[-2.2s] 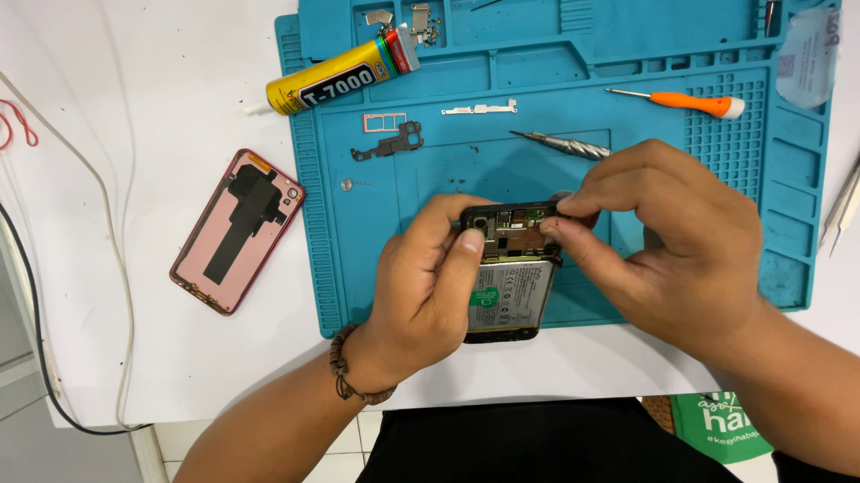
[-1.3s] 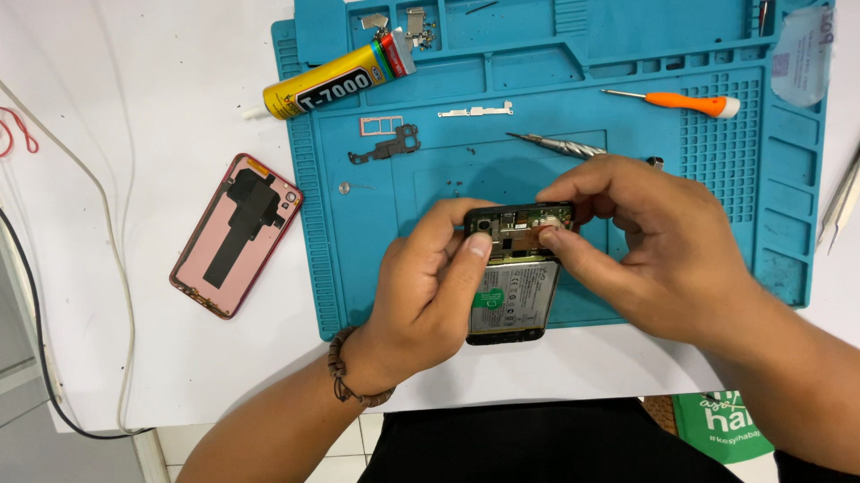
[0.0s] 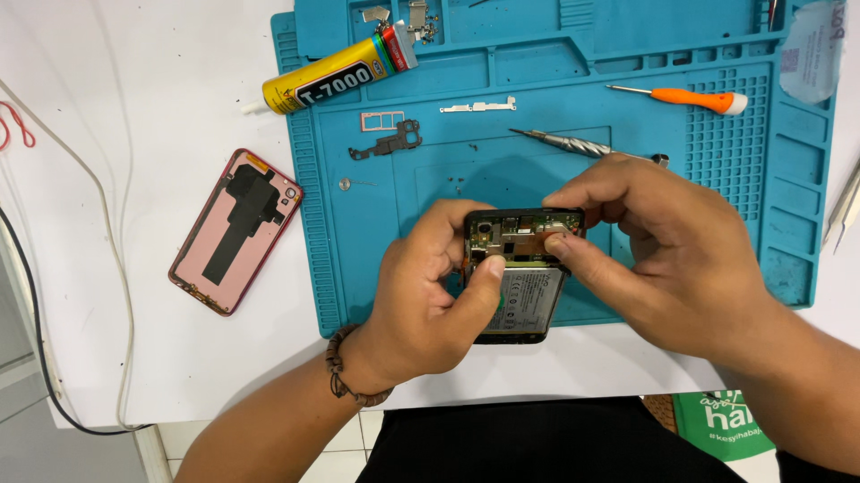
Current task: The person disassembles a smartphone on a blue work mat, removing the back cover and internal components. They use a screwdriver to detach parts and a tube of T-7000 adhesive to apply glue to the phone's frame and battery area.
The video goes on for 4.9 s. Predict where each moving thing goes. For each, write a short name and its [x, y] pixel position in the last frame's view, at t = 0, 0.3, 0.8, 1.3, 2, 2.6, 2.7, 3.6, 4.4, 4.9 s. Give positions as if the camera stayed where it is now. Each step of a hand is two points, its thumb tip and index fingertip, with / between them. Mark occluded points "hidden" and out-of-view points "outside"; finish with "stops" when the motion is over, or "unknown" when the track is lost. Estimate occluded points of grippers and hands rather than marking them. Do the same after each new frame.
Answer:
opened smartphone with exposed battery: [520, 275] [522, 274] [516, 272] [508, 260] [512, 259] [497, 258] [500, 259] [508, 262] stops
left hand: [497, 261]/[499, 230] [486, 266]/[507, 216] [486, 258]/[494, 223] [482, 254]/[486, 198] [488, 265]/[493, 205] [470, 250]/[472, 186] [474, 252]/[479, 190] [484, 266]/[487, 200] stops
right hand: [555, 241]/[554, 201] [554, 237]/[556, 201] [557, 243]/[550, 204] [549, 245]/[544, 171] [549, 238]/[549, 189] [559, 244]/[538, 176] [544, 254]/[531, 184] [532, 253]/[536, 211] stops

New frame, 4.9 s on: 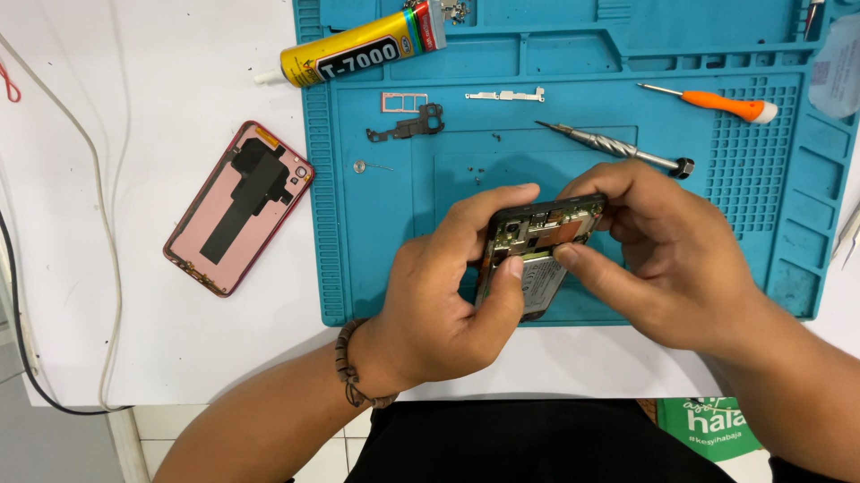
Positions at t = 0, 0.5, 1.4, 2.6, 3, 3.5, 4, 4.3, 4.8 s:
opened smartphone with exposed battery: [537, 259] [537, 263] [548, 246] [547, 248] [544, 253] [561, 251] [558, 244] [539, 196] [520, 257]
left hand: [516, 262]/[528, 192] [508, 254]/[521, 177] [514, 267]/[514, 190] [520, 271]/[525, 201] [510, 254]/[515, 171] [507, 251]/[534, 156] [508, 253]/[524, 153] [479, 229]/[475, 118] [295, 85]/[306, 75]
right hand: [563, 251]/[564, 209] [575, 249]/[563, 189] [597, 228]/[578, 201] [589, 229]/[586, 212] [576, 233]/[569, 191] [602, 208]/[590, 164] [602, 199]/[594, 140] [514, 322]/[568, 141] [557, 303]/[523, 219]

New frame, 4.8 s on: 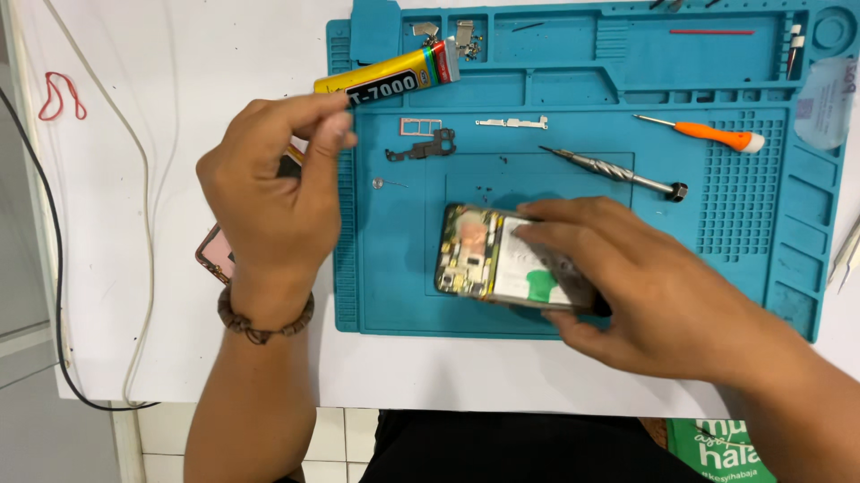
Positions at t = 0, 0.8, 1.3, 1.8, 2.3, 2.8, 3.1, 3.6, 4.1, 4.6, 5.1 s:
opened smartphone with exposed battery: [521, 262] [501, 286] [516, 286] [516, 286] [516, 286] [516, 286] [516, 286] [514, 286] [505, 291] [492, 286] [454, 271]
yellow T-7000 glue tube: [387, 78] [386, 53] [656, 231] [632, 284] [648, 260] [711, 198] [713, 199] [748, 190] [730, 208] [725, 275] [652, 306]
white glue tube cap: hidden hidden [508, 240] [502, 252] [504, 240] [396, 141] [375, 126] stops
left hand: [334, 111]/[342, 103] [339, 111]/[334, 66] [534, 266]/[521, 201] [490, 235]/[492, 258] [490, 221]/[490, 235] [406, 137]/[398, 139] [380, 124]/[376, 121] [478, 363]/[507, 279] [439, 324]/[467, 283] [424, 298]/[447, 272] [430, 281]/[452, 277]
right hand: [557, 311]/[526, 232] [525, 317]/[497, 271] [621, 251]/[588, 204] [572, 305]/[567, 247] [593, 280]/[580, 225] [692, 214]/[641, 166] [699, 217]/[637, 173] [738, 206]/[681, 148] [662, 234]/[652, 171] [657, 302]/[666, 234] [562, 324]/[562, 268]

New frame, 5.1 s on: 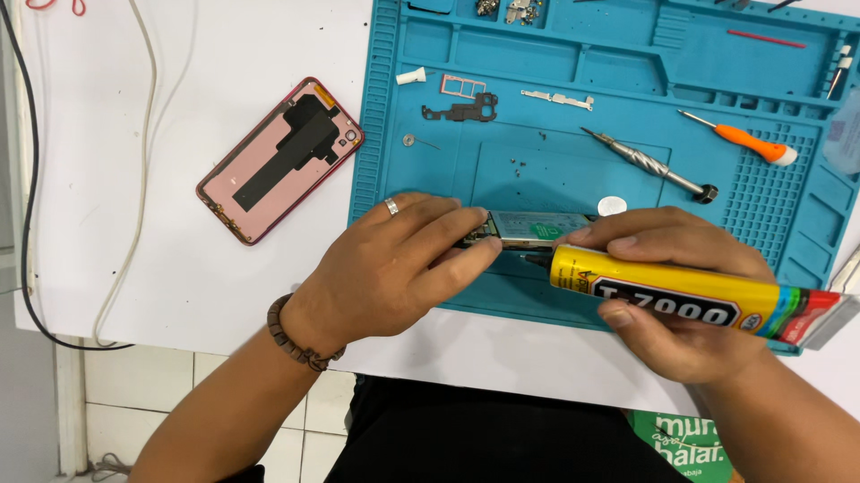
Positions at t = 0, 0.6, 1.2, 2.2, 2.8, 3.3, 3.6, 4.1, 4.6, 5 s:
opened smartphone with exposed battery: [517, 229] [495, 226] [491, 225] [494, 228] [496, 227] stops
yellow T-7000 glue tube: [692, 297] [649, 297] [629, 296] [627, 293] [635, 294] [645, 295] [654, 295] [666, 291] [678, 291] [684, 292]
left hand: [465, 244]/[490, 243] [455, 242]/[480, 237] [455, 244]/[479, 233] stops
right hand: [602, 304]/[611, 247] [561, 297]/[575, 248] [543, 292]/[557, 244] [540, 290]/[554, 241] [545, 291]/[559, 243] [550, 291]/[567, 243] [558, 290]/[576, 243] [568, 283]/[585, 242] [579, 283]/[594, 242] [589, 289]/[598, 245]

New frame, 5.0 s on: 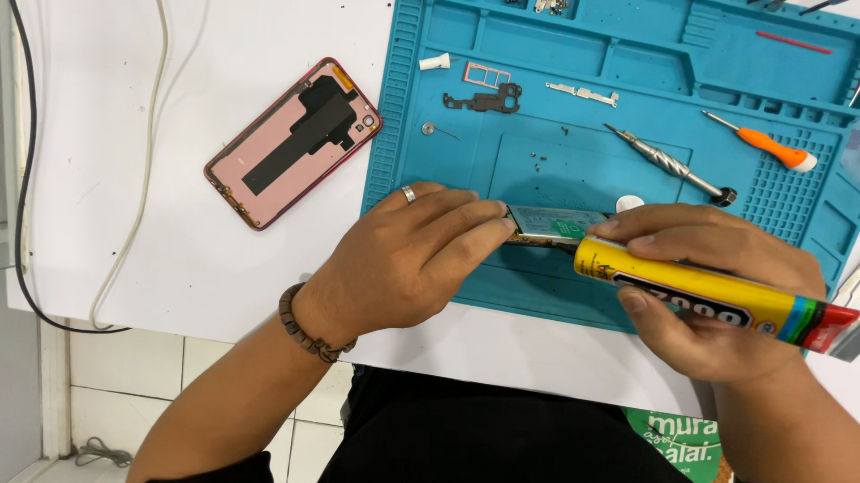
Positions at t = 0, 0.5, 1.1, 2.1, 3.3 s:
opened smartphone with exposed battery: [527, 224] [543, 252] [558, 255] stops
yellow T-7000 glue tube: [716, 294] outside outside outside [823, 256]
white glue tube cap: [434, 62] [434, 62] [438, 59] [613, 236] [601, 239]
left hand: [480, 232]/[507, 222] [474, 276]/[513, 254] [443, 64]/[436, 61] [651, 241]/[663, 221] [688, 304]/[663, 158]
right hand: [615, 287]/[627, 243] [836, 219]/[839, 137] [835, 233]/[812, 183] [856, 222]/[768, 185] [720, 288]/[709, 213]

